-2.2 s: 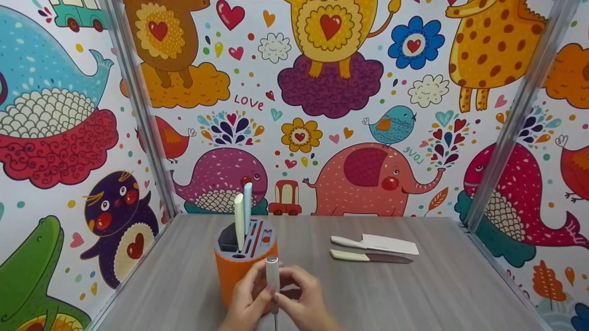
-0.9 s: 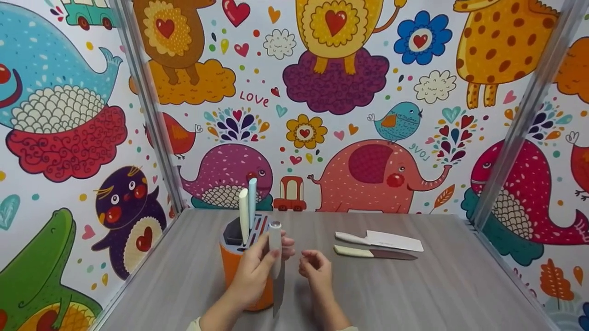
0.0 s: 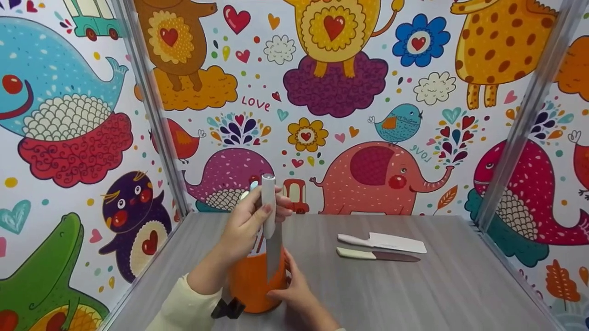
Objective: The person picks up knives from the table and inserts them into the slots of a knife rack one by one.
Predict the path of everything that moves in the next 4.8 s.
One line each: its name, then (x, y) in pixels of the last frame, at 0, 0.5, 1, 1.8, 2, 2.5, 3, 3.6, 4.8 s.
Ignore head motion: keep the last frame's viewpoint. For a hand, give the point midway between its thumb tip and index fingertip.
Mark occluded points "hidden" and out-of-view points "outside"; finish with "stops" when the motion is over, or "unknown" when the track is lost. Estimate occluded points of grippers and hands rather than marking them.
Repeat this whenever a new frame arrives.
knife with light grey handle: (271, 230) (251, 198) (249, 187) (252, 188) (252, 192) (256, 202) (261, 207) (265, 213) (263, 220)
left hand: (277, 199) (246, 164) (245, 153) (248, 157) (250, 161) (259, 174) (266, 185) (271, 200) (241, 229)

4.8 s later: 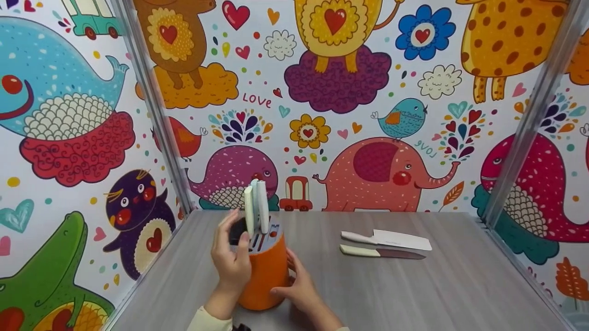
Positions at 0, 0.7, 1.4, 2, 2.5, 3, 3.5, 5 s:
knife with cream handle and dark blade: (380, 253) (380, 253) (380, 253) (380, 253) (381, 256) (383, 275) (358, 251) (311, 250)
left hand: (241, 227) (235, 248) (240, 251) (240, 251) (240, 253) (241, 253) (241, 252) (273, 240)
right hand: (277, 267) (277, 268) (292, 263) (342, 257) (356, 263) (357, 266) (348, 249) (307, 244)

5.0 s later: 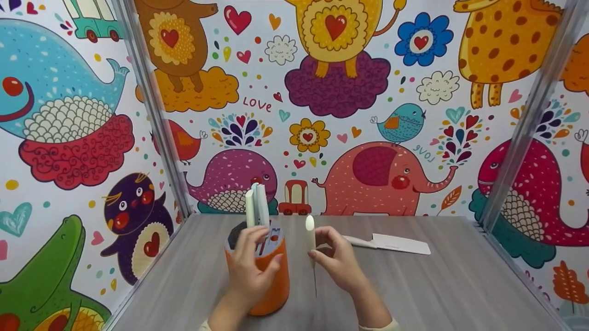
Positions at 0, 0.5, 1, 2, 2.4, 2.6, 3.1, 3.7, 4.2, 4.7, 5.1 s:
knife with cream handle and dark blade: (313, 254) (299, 256) (297, 255) (281, 251) (261, 247) (251, 244) (238, 232) (237, 200) (245, 197) (250, 203) (255, 209)
left hand: (275, 244) (309, 242) (307, 242) (290, 234) (264, 226) (246, 223) (225, 209) (233, 180) (247, 178) (253, 182) (261, 195)
right hand: (308, 248) (296, 250) (294, 249) (307, 242) (284, 245) (273, 250) (276, 247) (280, 252) stops

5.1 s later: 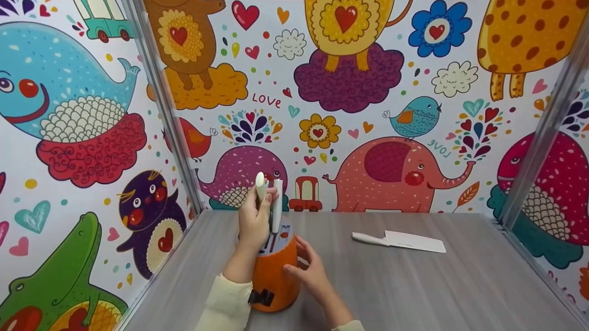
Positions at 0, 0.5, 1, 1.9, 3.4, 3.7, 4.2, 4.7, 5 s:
white cleaver: (399, 240) (399, 240) (399, 240) (399, 240) (396, 241) (395, 250) (394, 255) (375, 236) (371, 233)
left hand: (271, 193) (275, 202) (250, 204) (250, 248) (254, 252) stops
right hand: (289, 251) (288, 252) (287, 253) (292, 253) (366, 254) (370, 258) (363, 249) (367, 223) (366, 219)

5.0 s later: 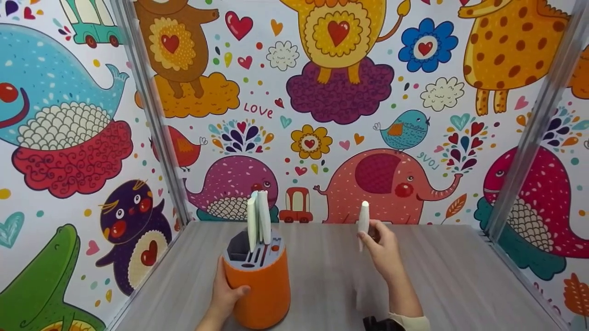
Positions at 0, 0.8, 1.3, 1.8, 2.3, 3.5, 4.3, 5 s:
white cleaver: (364, 246) (341, 258) (304, 275) (279, 295) (280, 294) (263, 288) (245, 263) (241, 232)
left hand: (244, 264) (214, 246) (266, 269) (282, 277) (288, 283) (271, 270) (250, 243) (236, 218)
right hand: (358, 232) (336, 242) (299, 263) (273, 281) (276, 281) (281, 270) (276, 278) (276, 279)

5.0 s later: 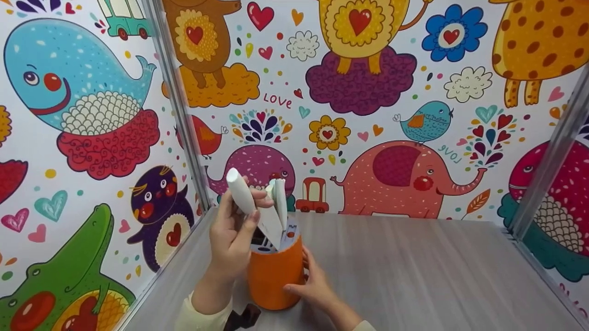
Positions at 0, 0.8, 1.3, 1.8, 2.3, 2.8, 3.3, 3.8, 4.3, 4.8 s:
white cleaver: (259, 211) (268, 211) (269, 212) (272, 213) (269, 214) (272, 216) stops
left hand: (254, 202) (271, 204) (272, 203) (275, 204) (271, 206) (276, 210) (276, 209) (276, 208) (277, 216) (278, 215)

